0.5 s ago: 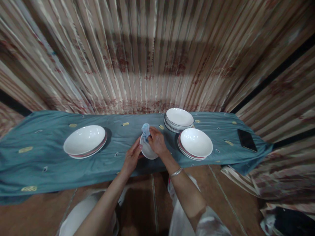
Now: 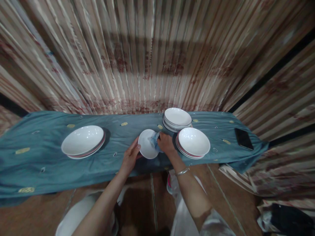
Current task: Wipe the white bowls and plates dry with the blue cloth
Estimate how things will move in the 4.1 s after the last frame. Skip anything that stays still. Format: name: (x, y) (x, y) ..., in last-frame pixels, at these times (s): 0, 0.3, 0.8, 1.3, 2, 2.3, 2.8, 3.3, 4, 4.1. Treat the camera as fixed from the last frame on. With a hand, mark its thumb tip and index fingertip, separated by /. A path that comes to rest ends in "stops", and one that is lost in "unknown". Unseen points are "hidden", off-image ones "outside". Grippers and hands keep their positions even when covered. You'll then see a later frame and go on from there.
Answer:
light blue cloth: (155, 140) (158, 150) (150, 160) (145, 143) (146, 161) (154, 162) (153, 144) (144, 146) (154, 157) (153, 155)
right hand: (158, 139)/(159, 136) (162, 146)/(160, 147) (151, 156)/(149, 158) (144, 139)/(142, 140) (147, 158)/(146, 158) (155, 160)/(152, 161) (157, 144)/(154, 146) (145, 147)/(139, 142) (153, 156)/(151, 155) (155, 155)/(152, 154)

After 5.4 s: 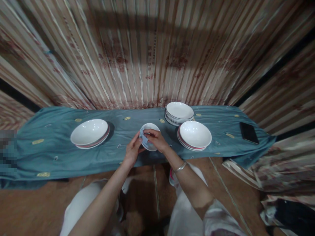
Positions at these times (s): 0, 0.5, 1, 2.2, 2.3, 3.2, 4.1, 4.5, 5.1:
light blue cloth: (144, 137) (147, 145) (158, 135) (152, 130) (153, 130) (149, 147) (146, 130) (156, 133) (161, 153)
right hand: (144, 136)/(142, 133) (147, 147)/(145, 146) (152, 138)/(150, 138) (151, 132)/(146, 129) (153, 133)/(148, 130) (145, 145)/(144, 145) (148, 128)/(145, 124) (157, 128)/(157, 125) (161, 144)/(161, 143)

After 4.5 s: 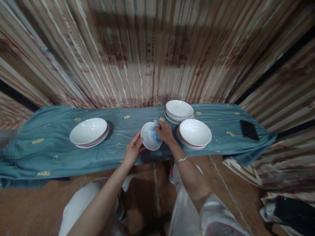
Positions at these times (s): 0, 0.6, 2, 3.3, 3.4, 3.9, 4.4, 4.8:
small white bowl with red flowers: (151, 136) (151, 136) (149, 135) (150, 136) (150, 136) (150, 135) (149, 134) (144, 135)
light blue cloth: (156, 131) (160, 151) (143, 139) (152, 130) (153, 129) (157, 136) (151, 146) (153, 138)
left hand: (144, 138)/(142, 131) (144, 137)/(141, 131) (141, 137)/(139, 131) (143, 137)/(141, 130) (143, 137)/(141, 130) (143, 137)/(140, 130) (141, 136)/(138, 131) (135, 137)/(135, 133)
right hand: (157, 127)/(156, 124) (161, 143)/(161, 142) (143, 139)/(139, 136) (147, 135)/(142, 128) (148, 135)/(144, 127) (153, 140)/(150, 137) (148, 145)/(145, 146) (153, 133)/(153, 132)

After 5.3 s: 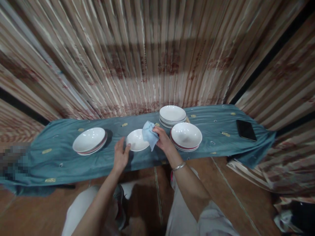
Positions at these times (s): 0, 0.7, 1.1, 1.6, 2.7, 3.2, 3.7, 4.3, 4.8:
small white bowl with red flowers: (138, 140) (136, 137) (132, 138) (127, 140) (128, 140) (127, 139) (127, 138) (133, 137) (136, 140)
light blue cloth: (150, 134) (150, 129) (128, 134) (123, 135) (137, 135) (132, 139) (128, 139) (129, 136) (136, 130)
left hand: (130, 144)/(127, 138) (141, 140)/(141, 140) (128, 137)/(130, 137) (125, 139)/(126, 138) (120, 139)/(124, 134) (119, 138)/(124, 133) (120, 136)/(122, 132) (125, 138)/(126, 137) (131, 140)/(132, 139)
right hand: (152, 130)/(154, 131) (151, 127)/(147, 123) (130, 138)/(127, 132) (126, 138)/(123, 130) (138, 133)/(137, 131) (129, 145)/(137, 134) (128, 149)/(130, 136) (128, 144)/(126, 133) (138, 130)/(136, 124)

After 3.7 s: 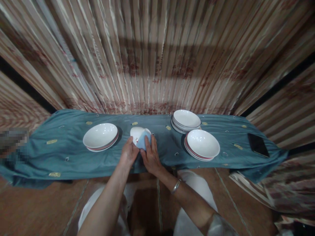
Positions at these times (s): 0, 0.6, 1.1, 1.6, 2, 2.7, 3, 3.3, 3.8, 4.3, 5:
small white bowl with red flowers: (140, 138) (149, 138) (151, 141) (150, 140) (147, 137) (145, 135) (145, 134) (144, 134) (143, 133) (143, 135) (145, 138)
light blue cloth: (143, 140) (145, 136) (153, 130) (157, 134) (154, 143) (147, 148) (145, 152) (145, 153) (142, 146) (140, 139) (155, 132)
left hand: (134, 135)/(136, 131) (143, 138)/(142, 137) (149, 141)/(149, 140) (145, 139)/(145, 140) (140, 136)/(141, 136) (140, 134)/(140, 134) (141, 134)/(140, 135) (141, 134)/(139, 135) (140, 135)/(138, 137) (139, 138)/(139, 137) (139, 137)/(139, 139)
right hand: (142, 150)/(145, 136) (144, 144)/(142, 133) (155, 131)/(152, 125) (157, 128)/(154, 129) (156, 131)/(151, 132) (151, 137)/(144, 139) (144, 142)/(145, 145) (142, 148)/(143, 149) (142, 153)/(137, 152) (137, 151)/(137, 136) (154, 129)/(150, 130)

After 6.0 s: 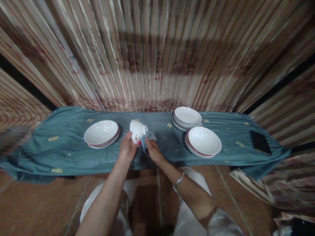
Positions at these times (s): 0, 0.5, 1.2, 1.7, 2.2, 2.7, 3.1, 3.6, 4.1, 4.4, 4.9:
small white bowl with red flowers: (138, 132) (139, 131) (142, 133) (144, 133) (140, 132) (143, 133) (144, 132) (148, 133) (154, 137) stops
light blue cloth: (148, 141) (144, 140) (150, 133) (154, 134) (148, 137) (153, 133) (153, 136) (156, 141) (167, 133) (170, 140) (169, 131)
left hand: (133, 130)/(134, 131) (134, 130)/(133, 131) (140, 133)/(139, 134) (141, 134)/(140, 134) (136, 131)/(135, 133) (140, 132)/(139, 133) (140, 132)/(139, 133) (144, 132)/(143, 133) (159, 142)/(158, 142) (159, 146)/(163, 145) (161, 148)/(164, 143)
right hand: (146, 137)/(142, 143) (137, 149)/(139, 139) (142, 142)/(145, 133) (149, 134)/(148, 139) (146, 139)/(145, 133) (149, 135)/(148, 135) (150, 141)/(149, 140) (155, 137)/(156, 141) (164, 132)/(163, 134) (165, 133)/(168, 139) (167, 135)/(166, 135)

